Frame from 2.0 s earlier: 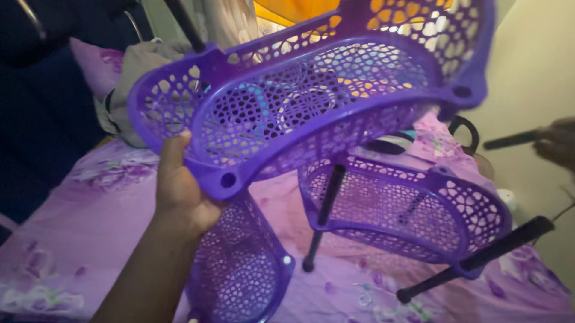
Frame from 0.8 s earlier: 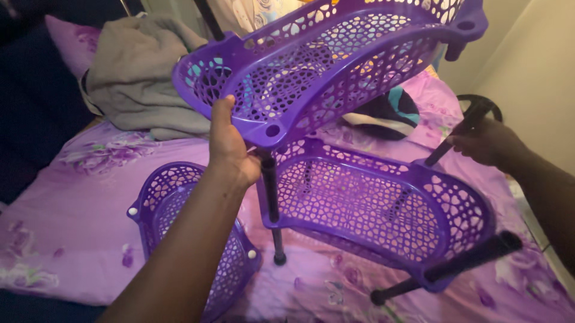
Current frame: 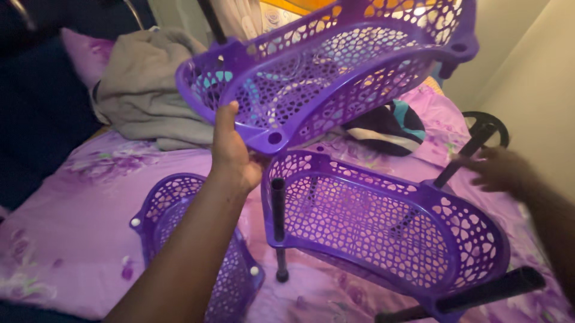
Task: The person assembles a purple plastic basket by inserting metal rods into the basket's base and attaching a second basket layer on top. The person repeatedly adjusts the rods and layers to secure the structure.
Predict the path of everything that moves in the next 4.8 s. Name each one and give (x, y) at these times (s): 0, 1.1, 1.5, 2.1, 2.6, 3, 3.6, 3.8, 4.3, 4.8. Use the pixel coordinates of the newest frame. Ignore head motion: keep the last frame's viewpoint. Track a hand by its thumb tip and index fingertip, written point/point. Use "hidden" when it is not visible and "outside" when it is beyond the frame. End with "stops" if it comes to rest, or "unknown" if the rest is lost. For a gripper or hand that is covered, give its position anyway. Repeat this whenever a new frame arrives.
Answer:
purple perforated basket tier: (328, 72) (278, 95) (269, 129) (269, 159) (308, 134) (250, 51) (271, 84) (265, 67) (259, 71) (249, 68)
black rod: (464, 155) (416, 149) stops
black rod: (213, 21) outside outside outside outside outside (344, 123) (336, 121) (319, 119) (305, 115)
left hand: (231, 99)/(258, 95) (178, 103)/(200, 105) (173, 133)/(191, 146) (202, 134)/(221, 148) (208, 103)/(234, 121) (130, 69)/(177, 76) (202, 136)/(229, 138) (192, 131)/(226, 134) (188, 123)/(221, 128) (184, 114)/(218, 119)
right hand: (457, 149)/(469, 151) outside outside outside outside (381, 11)/(375, 12) (328, 127)/(329, 124) (320, 132)/(327, 131) (312, 129)/(314, 124) (298, 125)/(300, 120)

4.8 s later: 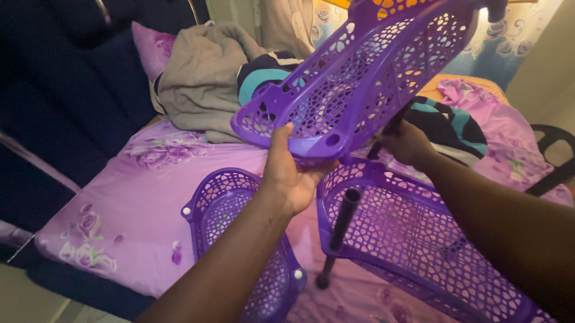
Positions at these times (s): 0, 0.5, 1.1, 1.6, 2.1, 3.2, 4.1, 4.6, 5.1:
purple perforated basket tier: (359, 81) (309, 81) (246, 104) (254, 99) (255, 95) (262, 94) (403, 81) (554, 170) (567, 190)
black rod: (391, 127) (395, 131) (384, 127) (380, 131) (380, 128) (386, 129) (391, 161) hidden hidden
left hand: (286, 125)/(314, 130) (260, 133)/(281, 127) (223, 159)/(244, 153) (226, 159)/(246, 156) (223, 157)/(245, 154) (217, 156)/(236, 151) (255, 105)/(287, 105) (381, 105)/(415, 123) (378, 110)/(401, 131)
right hand: (382, 137)/(383, 132) (384, 142)/(388, 136) (375, 140)/(381, 137) (370, 141)/(383, 133) (371, 144)/(379, 141) (376, 153)/(381, 149) (526, 202)/(517, 176) outside outside

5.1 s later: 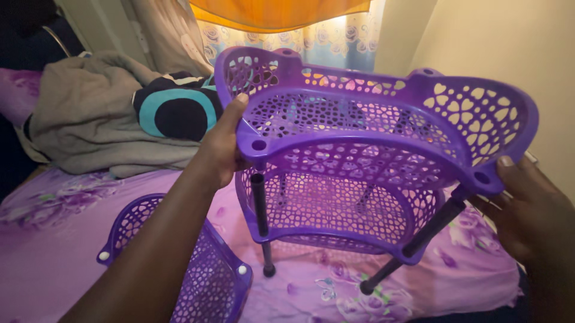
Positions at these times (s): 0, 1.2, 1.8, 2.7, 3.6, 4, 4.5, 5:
purple perforated basket tier: (368, 126) (365, 136) (367, 133) (372, 131) (344, 137) (332, 139) (321, 129) (319, 132)
purple basket base with black legs: (340, 208) (340, 208) (340, 208) (339, 204) (313, 228) (296, 230) (289, 219) (267, 236)
black rod: hidden hidden hidden hidden (243, 171) (236, 174) (236, 171) (230, 161)
left hand: (242, 99)/(269, 113) (248, 139)/(267, 159) (243, 141)/(263, 158) (265, 197)/(268, 201) (248, 166)/(244, 157) (242, 154)/(241, 143) (245, 146)/(249, 138) (243, 145)/(249, 133)
right hand: (495, 166)/(481, 155) (496, 167)/(478, 168) (465, 183)/(451, 174) (377, 217)/(369, 223) (379, 162)/(374, 156) (455, 127)/(454, 113) (302, 68)/(314, 59) (192, 161)/(194, 172)

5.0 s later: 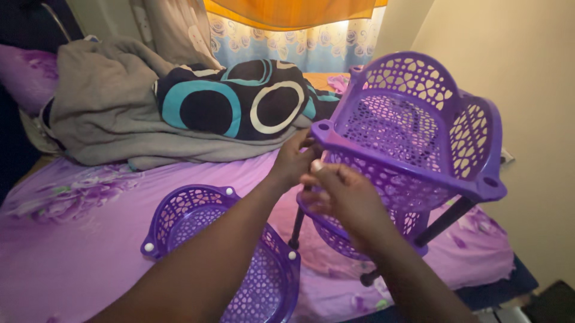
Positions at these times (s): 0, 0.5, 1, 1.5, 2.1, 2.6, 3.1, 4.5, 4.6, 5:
purple perforated basket tier: (404, 135) (405, 132) (396, 135) (386, 139) (395, 139) (395, 140) (389, 140) (386, 131) (397, 126) (442, 125)
purple basket base with black legs: (355, 233) (343, 217) (337, 220) (347, 223) (352, 223) (352, 223) (347, 223) (350, 215) (360, 210) (386, 190)
black rod: (312, 161) (306, 180) (301, 183) (297, 183) (299, 184) (299, 184) (297, 183) (296, 169) (308, 167) (384, 184)
left hand: (322, 146)/(323, 135) (322, 156)/(318, 139) (307, 150)/(311, 142) (314, 134)/(301, 124) (308, 133)/(308, 127) (307, 134)/(307, 126) (303, 131)/(307, 125) (270, 154)/(275, 168) (264, 155)/(270, 168) (291, 147)/(292, 156)
right hand: (315, 163)/(308, 174) (303, 167)/(310, 152) (300, 173)/(307, 161) (441, 111)/(446, 99) (471, 183)/(454, 182) (484, 182)/(460, 179) (481, 184)/(462, 184) (365, 241)/(364, 238) (372, 254)/(383, 245) (447, 224)/(449, 225)

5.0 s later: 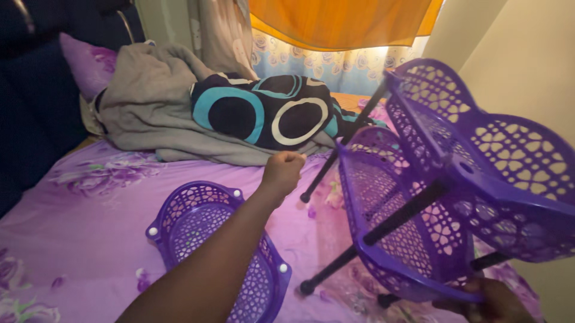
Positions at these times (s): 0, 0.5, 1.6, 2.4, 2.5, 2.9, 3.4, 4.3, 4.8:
purple perforated basket tier: (476, 161) (434, 165) (411, 160) (412, 162) (416, 165) (401, 164) (419, 169) (429, 105) (435, 103)
purple basket base with black legs: (404, 220) (384, 226) (378, 222) (364, 219) (355, 219) (366, 226) (376, 228) (407, 185) (419, 183)
black rod: (368, 108) (314, 145) (305, 173) (301, 173) (301, 176) (293, 177) (310, 179) (339, 139) (343, 148)
black rod: (404, 214) (404, 266) (442, 260) (420, 273) (422, 271) (426, 264) (449, 266) (495, 169) (495, 177)
left hand: (305, 157)/(305, 165) (315, 111)/(323, 129) (314, 128)/(319, 137) (310, 127)/(315, 144) (303, 124)/(307, 142) (265, 176)/(268, 187) (291, 193)/(288, 197) (359, 130)/(358, 121) (357, 148)/(354, 140)
right hand: (465, 269)/(467, 270) (487, 245)/(487, 246) outside (406, 186)/(401, 181) (380, 203)/(375, 200) (315, 283)/(314, 288) (411, 278)/(420, 293) (453, 202)/(449, 209) (444, 204)/(439, 208)

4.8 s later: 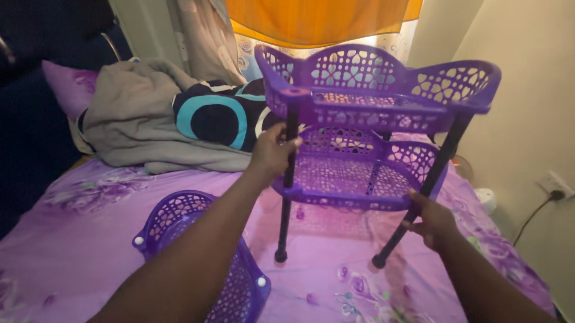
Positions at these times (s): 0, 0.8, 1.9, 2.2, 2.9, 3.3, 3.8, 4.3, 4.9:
purple perforated basket tier: (373, 90) (357, 123) (346, 131) (346, 131) (346, 131) (350, 120) (345, 129) (353, 119) (355, 122)
purple basket base with black legs: (359, 175) (346, 195) (330, 220) (330, 220) (330, 220) (333, 194) (331, 198) (342, 189) (365, 201)
black rod: (291, 145) (278, 187) (271, 198) (271, 198) (271, 198) (270, 183) (267, 197) (274, 185) (264, 192)
black rod: (442, 161) (429, 197) (427, 203) (427, 203) (427, 203) (421, 203) (422, 208) (432, 200) (424, 209)
left hand: (300, 144)/(298, 136) (294, 177)/(290, 177) (271, 210)/(262, 217) (257, 247)/(257, 264) (349, 198)/(347, 194) (444, 174)/(443, 137) (466, 190)/(485, 159) (474, 166)/(486, 144) (376, 201)/(367, 200)
right hand: (411, 195)/(409, 200) (396, 215)/(408, 213) (383, 276)/(403, 264) (370, 304)/(387, 286) (448, 205)/(452, 202) (421, 194)/(416, 187) (406, 195)/(405, 202) (412, 195)/(412, 201) (365, 248)/(392, 240)

